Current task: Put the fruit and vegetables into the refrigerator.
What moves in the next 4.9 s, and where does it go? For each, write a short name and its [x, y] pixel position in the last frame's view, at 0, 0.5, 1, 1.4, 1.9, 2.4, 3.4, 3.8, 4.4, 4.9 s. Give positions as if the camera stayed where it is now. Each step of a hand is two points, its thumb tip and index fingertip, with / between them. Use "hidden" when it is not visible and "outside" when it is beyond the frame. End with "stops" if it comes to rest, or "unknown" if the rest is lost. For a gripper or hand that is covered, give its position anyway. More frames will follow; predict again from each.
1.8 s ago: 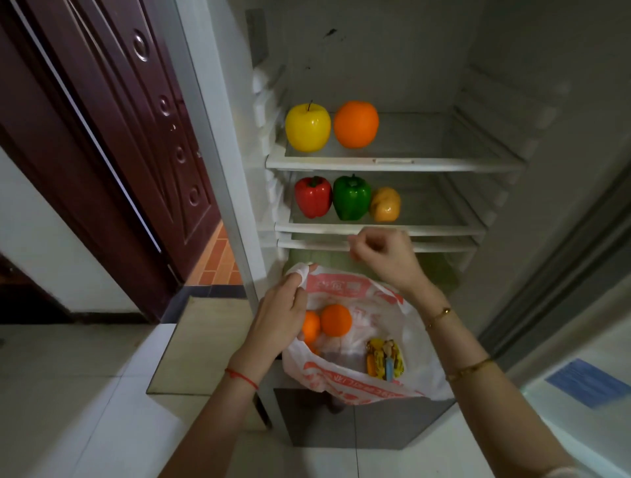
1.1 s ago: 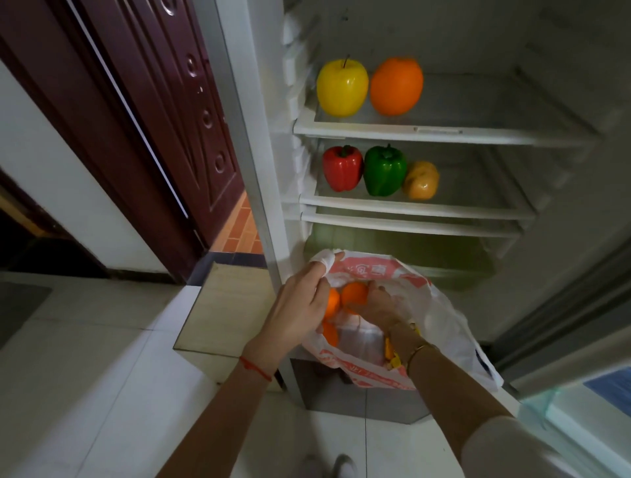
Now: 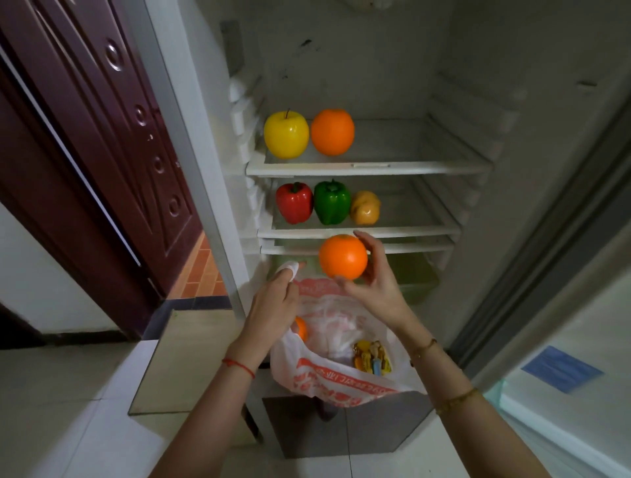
orange: [343, 257] [385, 130] [376, 132] stops
small orange: [300, 328] [300, 328] [300, 328] [300, 328] [300, 328] [292, 325] [403, 175] [417, 137] stops
white and red plastic bag: [340, 345] [351, 341] [354, 338] [349, 339] [344, 344] [346, 337] [352, 337] [353, 337] [351, 336] [343, 339]
left hand: [290, 280]/[294, 258] [296, 272]/[300, 252] [298, 269]/[302, 248] [287, 276]/[291, 255] [282, 302]/[290, 276] [272, 304]/[282, 293] [305, 271]/[309, 249] [303, 266]/[314, 248] [293, 276]/[300, 264] [279, 309]/[287, 314]
right hand: [335, 281]/[355, 236] [365, 148]/[402, 116] [360, 150]/[398, 120] [373, 169]/[392, 165] [306, 330]/[309, 317] [279, 340]/[302, 313] [387, 186]/[415, 156] [402, 146]/[438, 116] [373, 191]/[377, 196] [295, 361]/[303, 346]

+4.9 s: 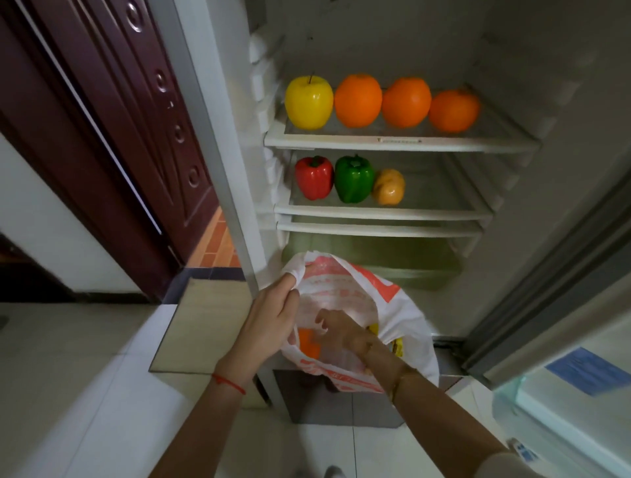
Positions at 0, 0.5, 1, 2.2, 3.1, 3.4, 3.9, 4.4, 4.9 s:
orange: [309, 342] [303, 340] [326, 307] [511, 107] [505, 108] stops
white and red plastic bag: [357, 323] [350, 323] [353, 326] [371, 319] [363, 328] [360, 333] [369, 337] [367, 336] [365, 332]
yellow and blue wrapped candies: [396, 348] [396, 348] [396, 348] [396, 348] [396, 348] [396, 348] [383, 347] [377, 340] [375, 326]
left hand: [293, 288]/[301, 293] [284, 286]/[298, 267] [302, 273]/[315, 253] [341, 238]/[354, 223] [333, 268]/[347, 268] [328, 282]/[340, 287] [334, 290]/[341, 278] [324, 296]/[318, 284] [330, 290]/[329, 278]
right hand: [306, 339]/[315, 324] [290, 344]/[305, 325] [319, 316]/[333, 284] [488, 115]/[565, 92] [355, 285]/[351, 284] [363, 319]/[361, 310] [390, 340]/[394, 334] [369, 342]/[384, 330] [372, 335]/[376, 333]

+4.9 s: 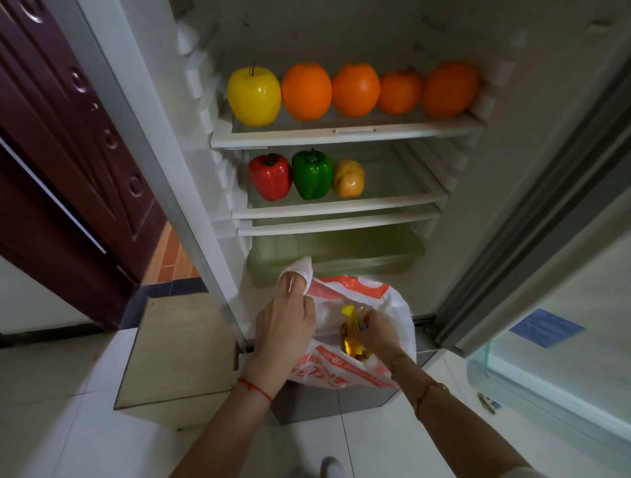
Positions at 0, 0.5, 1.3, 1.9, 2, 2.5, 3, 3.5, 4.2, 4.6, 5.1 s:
white and red plastic bag: [345, 330] [351, 339] [367, 345] [362, 343] [361, 342] [346, 338] [339, 331] [339, 327] [356, 343] [367, 352] [364, 351]
yellow and blue wrapped candies: [354, 321] [399, 315] [507, 363] [493, 365] [493, 365] [493, 365] [493, 365] [493, 365] [493, 365] [493, 365] hidden
gold wrapped candies: hidden [353, 348] [353, 348] [353, 348] [353, 348] [353, 348] [350, 341] [347, 330] [416, 325] [529, 368] [499, 364]
left hand: [304, 293]/[302, 280] [334, 299]/[334, 286] [361, 298]/[351, 283] [335, 303]/[334, 295] [332, 302]/[330, 294] [318, 303]/[315, 289] [318, 297]/[321, 288] [316, 297]/[319, 279] [343, 296]/[347, 294] [378, 308]/[370, 312] [345, 312]/[348, 313]
right hand: [350, 327]/[355, 325] [390, 311]/[399, 318] [498, 363]/[510, 375] [511, 349]/[523, 372] [489, 333]/[493, 360] [353, 324]/[345, 322] [344, 354]/[355, 331] [343, 339]/[351, 332] [407, 323]/[412, 321] [517, 358]/[527, 378] [487, 370]/[503, 369]

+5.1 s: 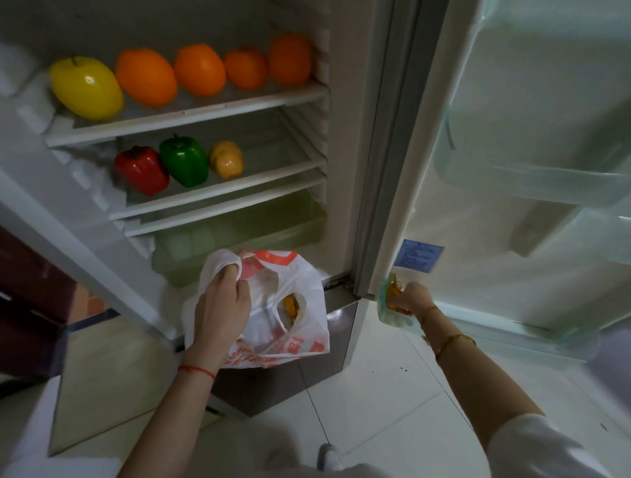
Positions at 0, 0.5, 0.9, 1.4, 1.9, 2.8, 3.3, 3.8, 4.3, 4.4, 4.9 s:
white and red plastic bag: [261, 310] [259, 310] [250, 307] [255, 304] [261, 302] [259, 305] [269, 311] [282, 316] [284, 314] [284, 315] [278, 315]
gold and yellow wrapped candies: [291, 306] [291, 306] [290, 305] [289, 303] [293, 300] [283, 294] [321, 269] [418, 291] [407, 301] stops
left hand: [236, 280]/[239, 281] [227, 280]/[228, 280] [222, 277]/[224, 278] [234, 273]/[237, 264] [237, 279]/[242, 278] [233, 277]/[237, 273] [258, 269]/[262, 280] [281, 273]/[286, 284] [280, 274]/[285, 287] [279, 274]/[283, 290] [259, 280]/[260, 293]
right hand: [387, 302]/[401, 298] [353, 277]/[365, 278] [272, 295]/[263, 287] [300, 289]/[300, 299] [306, 284]/[306, 289] [282, 301]/[285, 296] [317, 270]/[322, 269] [411, 284]/[421, 298] [402, 303]/[414, 308] [407, 294]/[420, 301] [314, 328]/[311, 302]

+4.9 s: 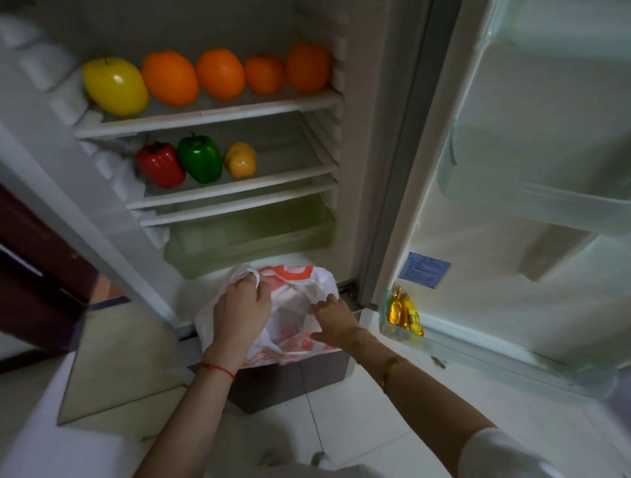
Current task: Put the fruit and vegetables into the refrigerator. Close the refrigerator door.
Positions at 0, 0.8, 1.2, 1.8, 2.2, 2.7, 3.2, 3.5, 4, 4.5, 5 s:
white and red plastic bag: [276, 315] [227, 334] [162, 415] [69, 392] [97, 342] [141, 337] [140, 348] stops
left hand: [258, 279]/[258, 292] [109, 340]/[130, 332] outside outside outside [75, 343]/[86, 343] [0, 316]/[5, 309] outside outside/[1, 349] outside/[206, 445] outside
right hand: [312, 333]/[312, 306] [226, 303]/[228, 308] [119, 338]/[115, 337] [20, 301]/[48, 307] [67, 279]/[70, 284] [106, 288]/[114, 283] [51, 281]/[61, 264] [39, 302]/[54, 280] [104, 403]/[133, 364] outside outside

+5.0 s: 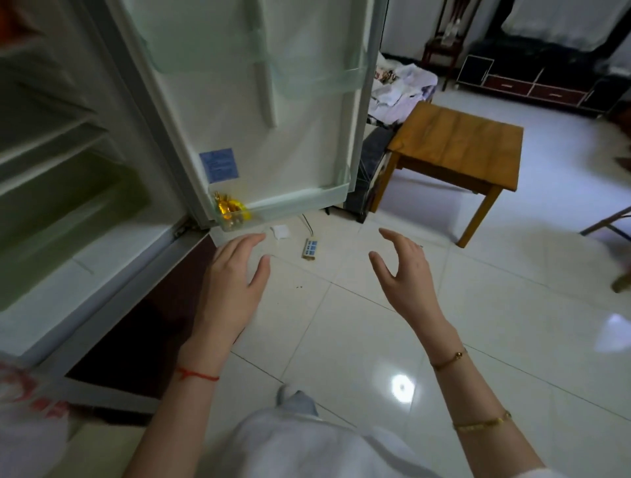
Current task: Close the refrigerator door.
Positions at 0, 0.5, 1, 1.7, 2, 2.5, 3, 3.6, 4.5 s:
maroon refrigerator door: [256, 99] [256, 99] [256, 99] [281, 51] [306, 69] [301, 97] [224, 152] [112, 136] outside
left hand: [266, 257]/[264, 236] [316, 146]/[311, 124] [347, 89]/[338, 60] [367, 109]/[351, 80] [415, 134]/[404, 105] [415, 167]/[405, 138] [390, 222]/[366, 204] [233, 335]/[158, 333] outside
right hand: [371, 254]/[380, 231] [391, 158]/[398, 141] [393, 72]/[394, 58] [398, 81]/[392, 68] [417, 100]/[409, 85] [424, 119]/[421, 121] [384, 189]/[363, 138] [220, 296]/[182, 238] outside

